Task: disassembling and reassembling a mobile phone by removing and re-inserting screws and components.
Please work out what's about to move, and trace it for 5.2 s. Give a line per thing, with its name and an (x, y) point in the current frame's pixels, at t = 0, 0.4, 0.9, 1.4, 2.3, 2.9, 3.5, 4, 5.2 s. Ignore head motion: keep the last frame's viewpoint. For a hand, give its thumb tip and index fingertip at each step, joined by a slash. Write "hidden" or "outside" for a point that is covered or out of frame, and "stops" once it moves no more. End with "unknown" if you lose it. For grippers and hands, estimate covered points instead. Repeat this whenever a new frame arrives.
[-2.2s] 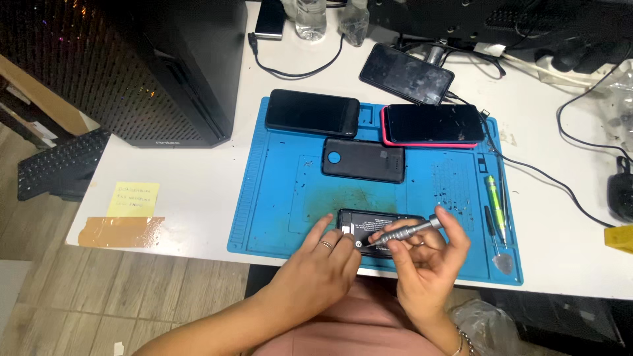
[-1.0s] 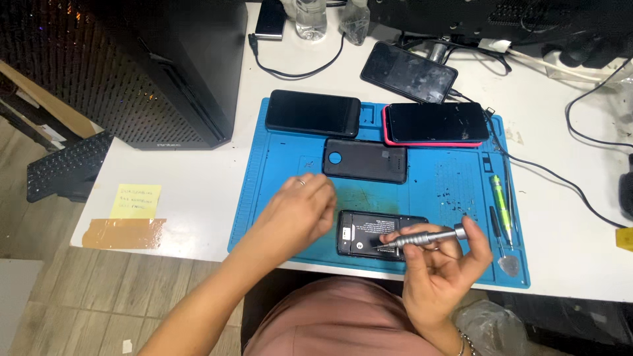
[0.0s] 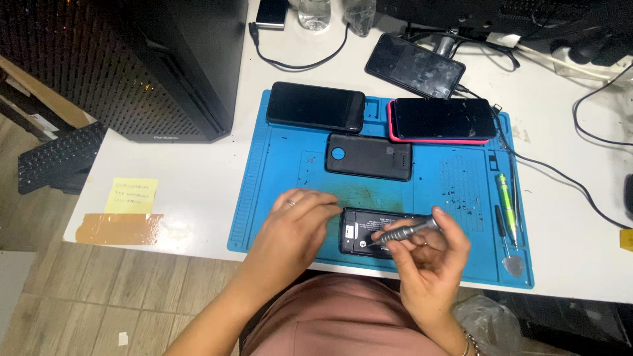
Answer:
silver precision screwdriver: (404, 231) (373, 232) (371, 234) (355, 241) (351, 239) (351, 240) (346, 244) (351, 237) (391, 224)
left hand: (326, 220)/(340, 211) (338, 253)/(353, 220) (335, 250)/(351, 219) (333, 251)/(350, 223) (333, 250)/(348, 220) (333, 251)/(348, 219) (331, 251)/(348, 222) (330, 251)/(347, 218) (335, 255)/(346, 242)
right hand: (393, 245)/(434, 212) (363, 249)/(393, 209) (361, 249)/(390, 212) (367, 248)/(362, 226) (354, 249)/(352, 222) (357, 249)/(353, 224) (340, 264)/(347, 232) (343, 254)/(356, 221) (390, 236)/(422, 201)

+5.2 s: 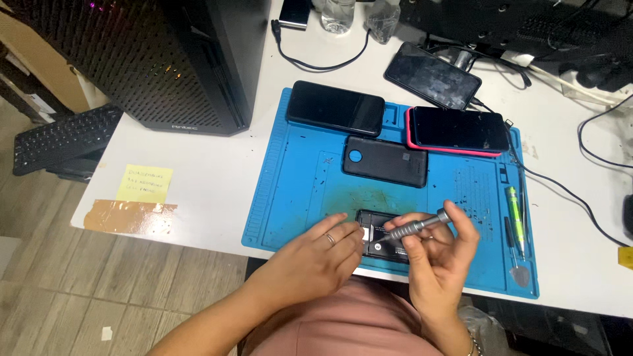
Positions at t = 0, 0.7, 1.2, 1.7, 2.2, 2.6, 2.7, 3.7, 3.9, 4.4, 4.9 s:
silver precision screwdriver: (412, 227) (414, 226) (415, 226) (419, 227) (415, 227) (415, 223) (420, 208) (393, 198) stops
left hand: (353, 255)/(364, 242) (353, 247)/(363, 241) (339, 229)/(338, 230) (347, 194)/(347, 192) (361, 260)/(357, 215) (370, 260)/(367, 210) (369, 259)/(366, 212) (367, 259)/(362, 214) (366, 259)/(361, 213) stops
right hand: (412, 239)/(446, 206) (412, 238)/(446, 206) (412, 239)/(445, 205) (415, 239)/(449, 207) (410, 238)/(448, 209) (409, 233)/(446, 203) (410, 220)/(448, 188) (394, 213)/(405, 179) (383, 212)/(406, 178) (379, 214)/(404, 181) (378, 213)/(401, 182)

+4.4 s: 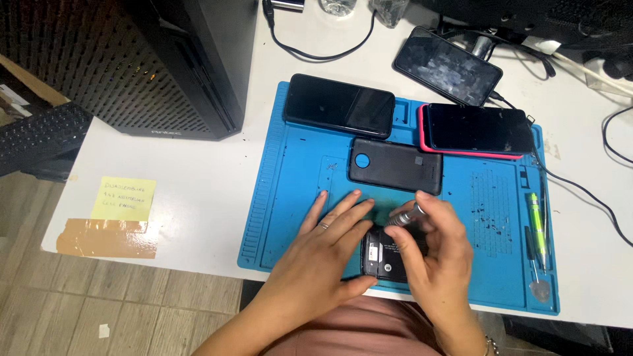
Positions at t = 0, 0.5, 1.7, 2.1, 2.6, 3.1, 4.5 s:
silver precision screwdriver: (405, 217) (405, 218) (407, 216) (405, 217) (408, 220) (407, 218) (484, 246)
left hand: (375, 281)/(372, 229) (376, 283)/(369, 224) (376, 284)/(369, 229) (376, 282)/(373, 235) (375, 283)/(373, 233) (375, 283)/(374, 235) (370, 266)/(377, 234)
right hand: (391, 231)/(421, 198) (390, 232)/(418, 200) (403, 230)/(421, 194) (395, 233)/(416, 198) (395, 235)/(421, 202) (396, 233)/(419, 199) (467, 249)/(532, 238)

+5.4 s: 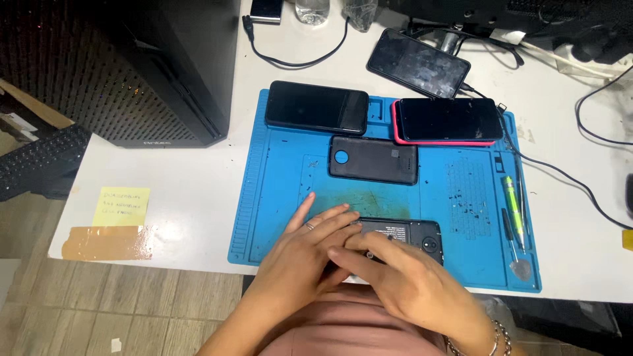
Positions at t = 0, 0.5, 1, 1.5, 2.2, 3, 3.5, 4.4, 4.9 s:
silver precision screwdriver: (376, 256) (423, 252) (438, 258) (495, 251) (489, 250) (472, 225) (471, 230) (484, 239) (487, 239)
black phone battery: (390, 234) (390, 234) (384, 244) (385, 211) (385, 199) (390, 201) (390, 201) (406, 188) (389, 174)
left hand: (357, 262)/(364, 227) (368, 273)/(375, 222) (371, 269)/(374, 237) (368, 233)/(374, 195) (363, 221)/(370, 192) (370, 274)/(374, 222) (368, 271)/(371, 231) (400, 221)/(406, 221) (379, 182)/(399, 185)
right hand: (354, 271)/(331, 251) (415, 271)/(441, 235) (426, 272)/(467, 245) (474, 259)/(546, 238) (469, 260)/(539, 239) (459, 236)/(507, 202) (460, 240)/(510, 203) (468, 247)/(530, 217) (473, 249)/(532, 220)

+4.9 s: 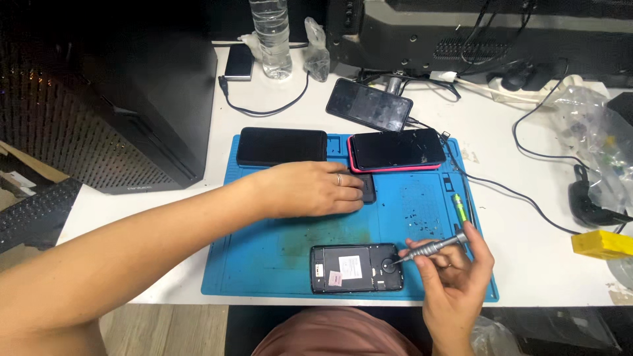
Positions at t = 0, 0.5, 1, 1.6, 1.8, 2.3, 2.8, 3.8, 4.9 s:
silver precision screwdriver: (432, 247) (418, 234) (393, 219) (386, 221) (378, 224) stops
black phone battery: (349, 198) (335, 188) stops
left hand: (339, 205)/(357, 206) (356, 296)/(354, 238) (347, 285)/(349, 244) (345, 287)/(348, 249) stops
right hand: (422, 258)/(466, 226) (406, 247)/(444, 214) (383, 232)/(412, 196) (378, 234)/(404, 197) (380, 238)/(389, 202) (381, 233)/(385, 203) (379, 235)/(382, 203) (384, 232)/(389, 198) (393, 233)/(387, 201)

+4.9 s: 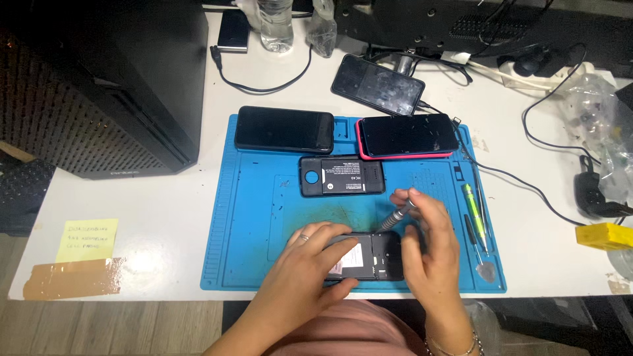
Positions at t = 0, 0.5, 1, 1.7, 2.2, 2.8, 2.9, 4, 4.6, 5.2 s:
left hand: (355, 281)/(359, 244) (356, 272)/(358, 237) (359, 231)/(364, 226) (352, 261)/(361, 236) (361, 280)/(367, 229) (354, 284)/(361, 252) stops
right hand: (411, 227)/(409, 194) (391, 225)/(413, 186) (396, 225)/(423, 186) (395, 228)/(417, 191) (388, 232)/(417, 191) (393, 226)/(420, 189) (400, 228)/(417, 193) (410, 226)/(413, 194) (382, 234)/(412, 190) (398, 225)/(414, 188)

